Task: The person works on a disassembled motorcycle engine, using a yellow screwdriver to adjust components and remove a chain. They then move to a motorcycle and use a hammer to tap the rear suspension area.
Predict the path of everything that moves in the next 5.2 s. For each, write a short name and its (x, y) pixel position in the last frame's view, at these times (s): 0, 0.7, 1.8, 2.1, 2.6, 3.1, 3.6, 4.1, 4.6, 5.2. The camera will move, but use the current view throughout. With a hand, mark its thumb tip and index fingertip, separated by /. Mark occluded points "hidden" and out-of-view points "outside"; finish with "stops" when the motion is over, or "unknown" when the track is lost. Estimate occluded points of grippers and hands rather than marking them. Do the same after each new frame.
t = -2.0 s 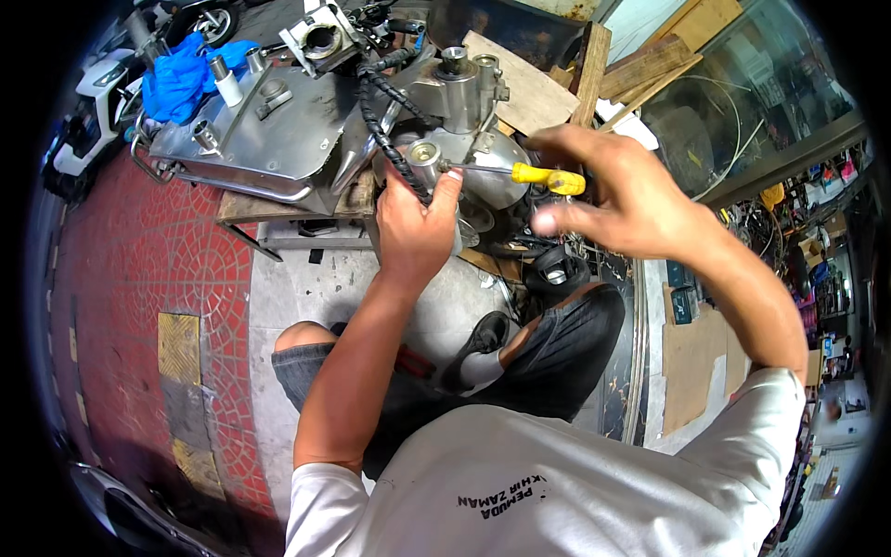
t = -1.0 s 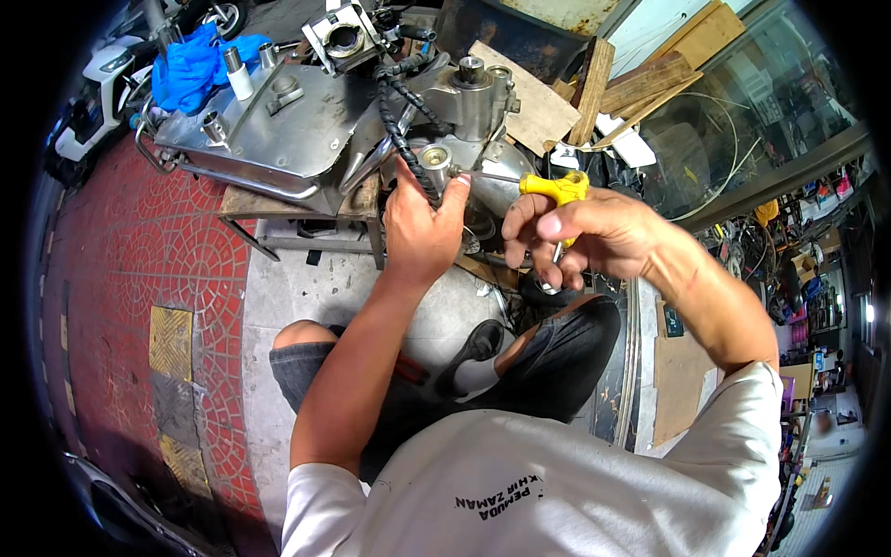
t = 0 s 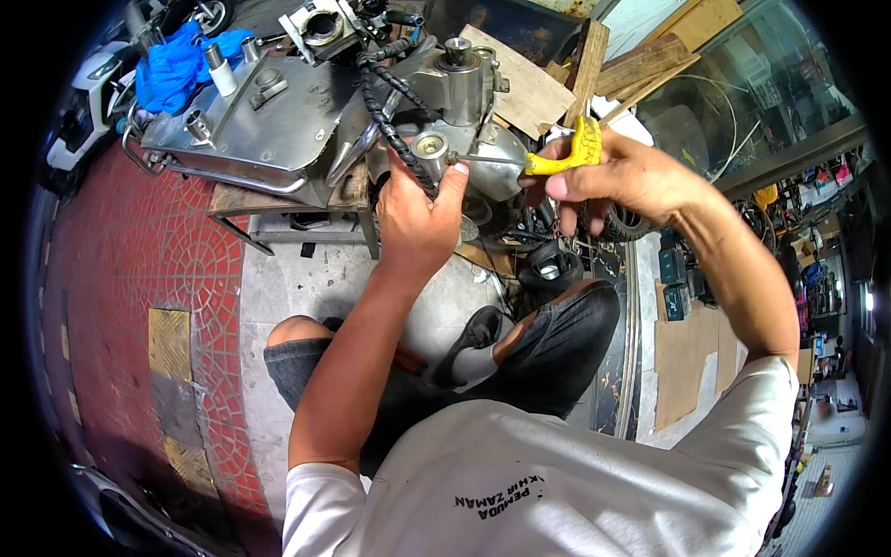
yellow T-handle screwdriver: (540, 164) (527, 170) (540, 163) (545, 161) (543, 159) (572, 141) (678, 100) (348, 182) (298, 209) (384, 197)
steel front fork assembly with fender and wheel: (466, 136) (462, 140) (462, 141) (464, 141) (462, 145) (448, 152) (449, 153) (449, 153) (446, 143) (456, 152)
left hand: (458, 168)/(430, 139) (451, 165)/(422, 138) (459, 165)/(431, 142) (468, 169)/(435, 138) (475, 172)/(436, 144) (477, 203)/(443, 161) (432, 190)/(428, 194) (328, 209)/(357, 163) (269, 201)/(286, 211) (366, 195)/(379, 196)
right hand: (550, 186)/(540, 181) (566, 146)/(525, 227) (570, 194)/(541, 152) (602, 171)/(570, 113) (594, 173)/(576, 145) (602, 153)/(591, 122) (682, 128)/(678, 93) (469, 264)/(462, 179) (452, 115)/(494, 78) (491, 114)/(475, 79)

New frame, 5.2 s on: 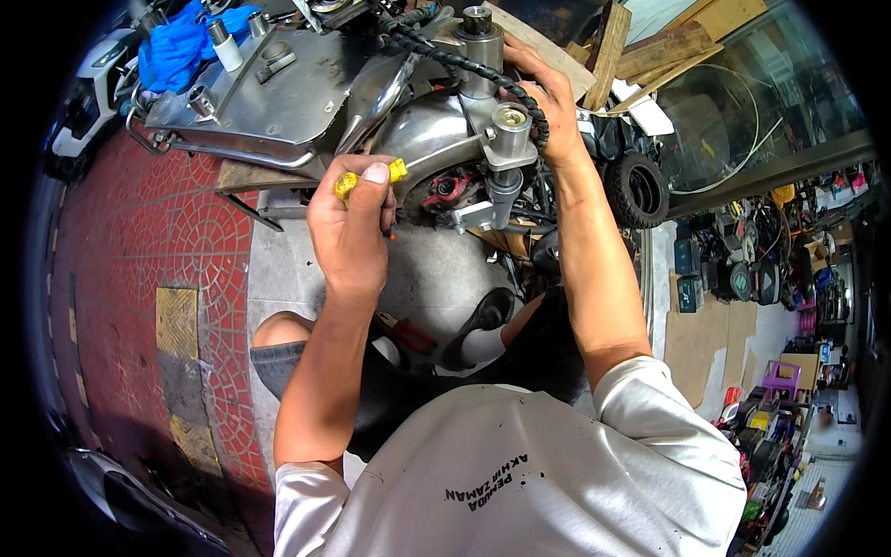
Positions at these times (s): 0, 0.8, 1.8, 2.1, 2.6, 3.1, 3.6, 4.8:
yellow T-handle screwdriver: (395, 170) (406, 159) (365, 161) (387, 156) (373, 160) (399, 174) (394, 172) (390, 171)
steel front fork assembly with fender and wheel: (473, 125) (472, 121) (438, 136) (441, 129) (451, 121) (457, 122) stops
left hand: (375, 167)/(390, 169) (396, 160)/(387, 154) (356, 133)/(353, 183) (383, 168)/(351, 151) (346, 127)/(349, 136) (395, 202)/(369, 156) (347, 177)/(350, 187) (345, 168)/(363, 162)
right hand: (511, 87)/(494, 50) (508, 86)/(492, 55) (478, 83)/(474, 46) (478, 82)/(477, 44) (486, 83)/(480, 47) (493, 87)/(479, 49) stops

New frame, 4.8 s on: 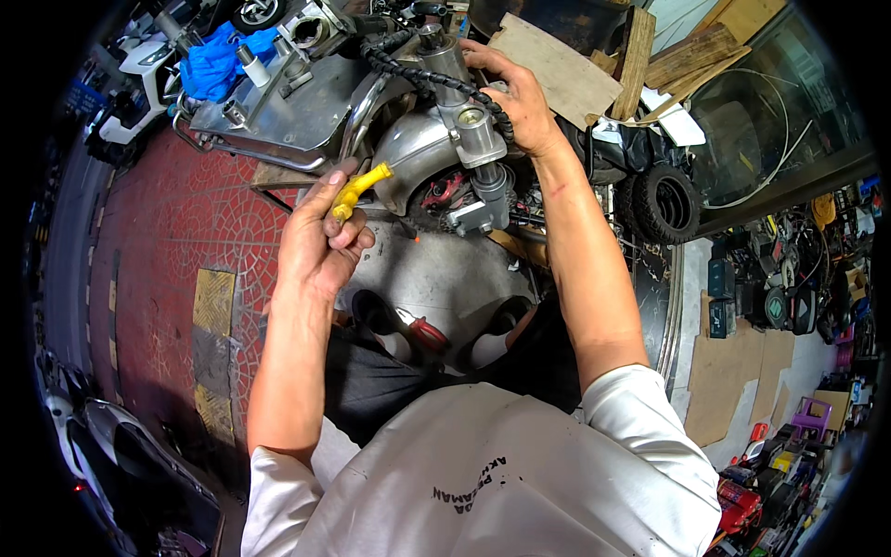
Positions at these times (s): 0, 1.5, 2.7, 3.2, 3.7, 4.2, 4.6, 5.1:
yellow T-handle screwdriver: (376, 174) (388, 174) (297, 199) (530, 165) (591, 131) (558, 128) (568, 106) (560, 95)
steel front fork assembly with fender and wheel: (447, 130) (461, 125) (452, 125) (406, 107) (486, 114) (487, 119) (478, 112) (470, 118)
left hand: (334, 171)/(355, 167) (371, 220)/(365, 174) (276, 208)/(289, 196) (498, 185)/(507, 167) (459, 66)/(444, 33) (451, 95)/(442, 42) (414, 95)/(386, 50) (403, 99)/(367, 62)
right hand: (476, 95)/(462, 62) (491, 92)/(482, 59) (485, 93)/(480, 62) (529, 175)/(506, 123) (571, 139)/(585, 114) (548, 107)/(543, 100) (563, 84)/(554, 86) (568, 67)/(548, 70)

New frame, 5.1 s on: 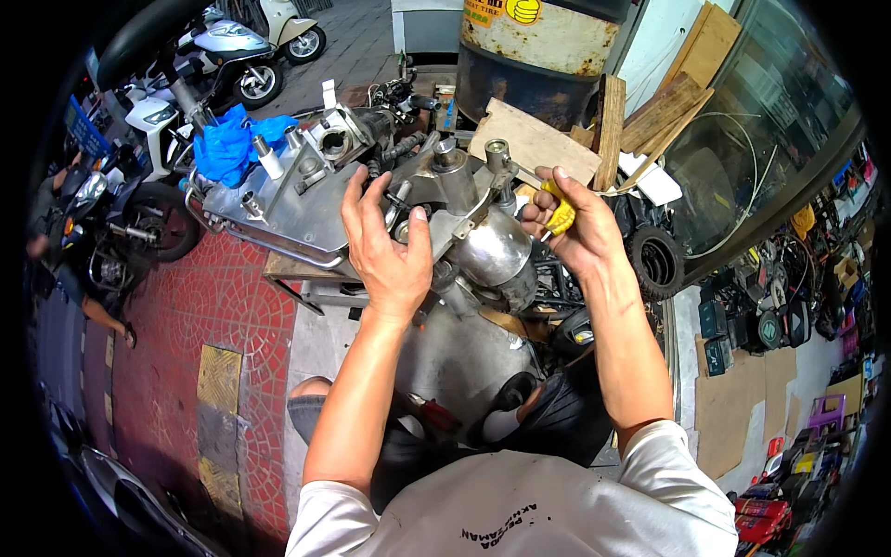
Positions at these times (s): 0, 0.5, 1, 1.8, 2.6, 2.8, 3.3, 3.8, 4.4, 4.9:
yellow T-handle screwdriver: (553, 195) (557, 181) (566, 182) (563, 186) (550, 213) (540, 211) (543, 204) (543, 209) (555, 215) (553, 216)
steel front fork assembly with fender and wheel: (479, 227) (464, 232) (457, 236) (451, 241) (478, 231) stops
left hand: (420, 211)/(386, 175) (438, 215)/(394, 178) (435, 214)/(394, 172) (433, 217)/(387, 176) (417, 221)/(383, 178) (412, 222)/(378, 179) (411, 218)/(375, 177) (415, 219)/(380, 179) stops
right hand: (558, 169)/(540, 171) (565, 172)/(542, 168) (561, 183)/(551, 162) (579, 180)/(539, 181) (597, 221)/(520, 237) (563, 195)/(492, 228) (573, 229)/(569, 202) (556, 200)/(509, 231) (561, 249)/(556, 243) (522, 245)/(512, 249)

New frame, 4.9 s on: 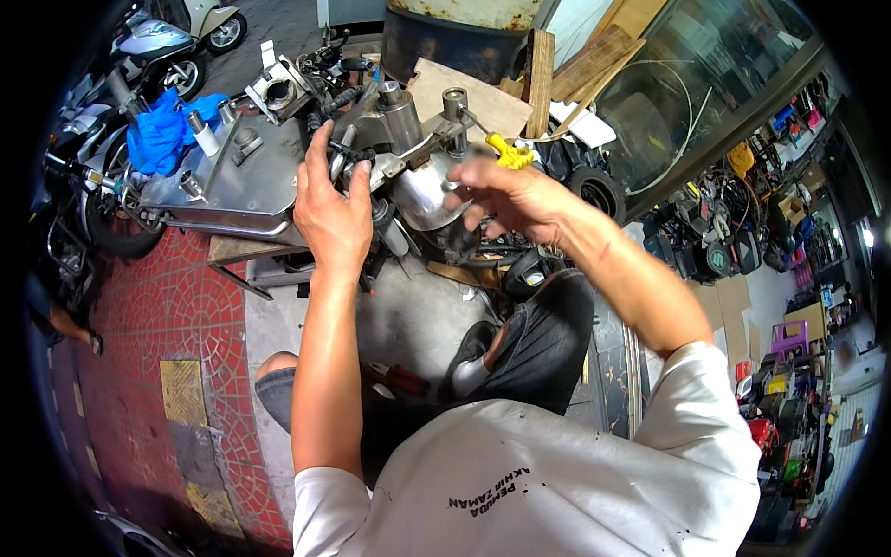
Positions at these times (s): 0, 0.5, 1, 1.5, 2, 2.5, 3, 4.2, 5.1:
yellow T-handle screwdriver: (500, 145) (500, 147) (479, 135) (494, 142) (485, 167) (485, 160) (538, 68) (433, 91) (420, 96)
steel front fork assembly with fender and wheel: (422, 168) (427, 169) (420, 170) (419, 169) (426, 168) (420, 170) (424, 164) (397, 202) (408, 183)
left hand: (364, 162)/(328, 125) (368, 161)/(331, 126) (360, 161)/(323, 125) (361, 161)/(326, 123) (357, 166)/(329, 121) (349, 169)/(323, 125) (349, 170)/(314, 132) (306, 225)/(248, 188) (321, 201)/(270, 168)
right hand: (472, 175)/(461, 182) (527, 175)/(511, 156) (492, 162)/(486, 135) (479, 158)/(465, 177) (503, 187)/(483, 149) (497, 203)/(486, 179) (536, 46)/(531, 60) (426, 69)/(417, 87) (422, 81)/(419, 87)

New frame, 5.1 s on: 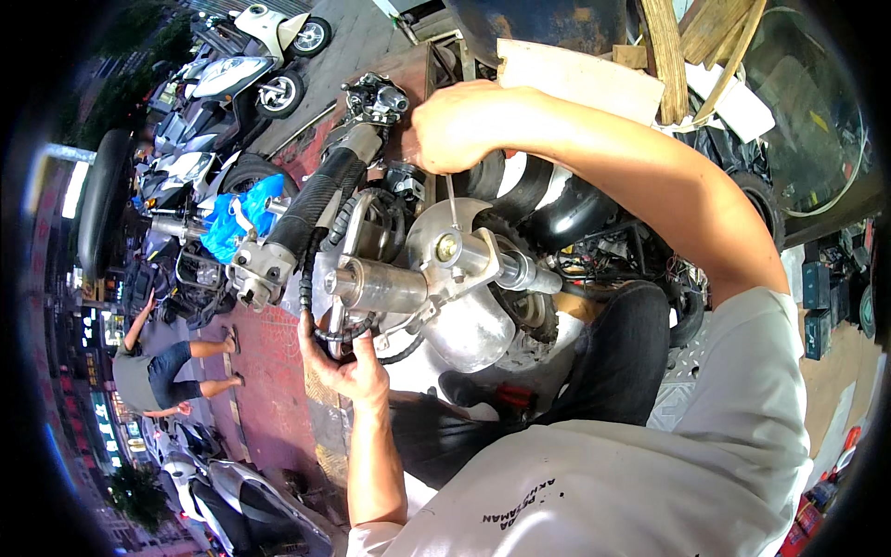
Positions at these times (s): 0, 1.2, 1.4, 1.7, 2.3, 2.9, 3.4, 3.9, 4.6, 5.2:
yellow T-handle screwdriver: (448, 170) (463, 155) (460, 151) (459, 140) (421, 130) (470, 113) (464, 119) (459, 125) (478, 122) (469, 140)
steel front fork assembly with fender and wheel: (451, 298) (458, 296) (451, 300) (454, 296) (451, 298) (442, 304) (447, 296) (460, 282) (473, 284) (471, 286)
left hand: (360, 330)/(300, 318) (366, 324)/(313, 308) (370, 320)/(313, 303) (368, 317)/(313, 301) (374, 314)/(321, 293) (365, 375)/(357, 355) (436, 313)/(462, 302) (466, 300)/(472, 295) (478, 302)/(476, 296) (473, 304)/(471, 289)
right hand: (437, 156)/(450, 146) (424, 137)/(477, 146) (431, 130)/(455, 146) (442, 111)/(417, 121) (374, 98)/(411, 128) (430, 26)/(426, 73) (462, 18)/(429, 78) (425, 86)/(452, 114) (462, 97)/(455, 107) (424, 97)/(434, 130)

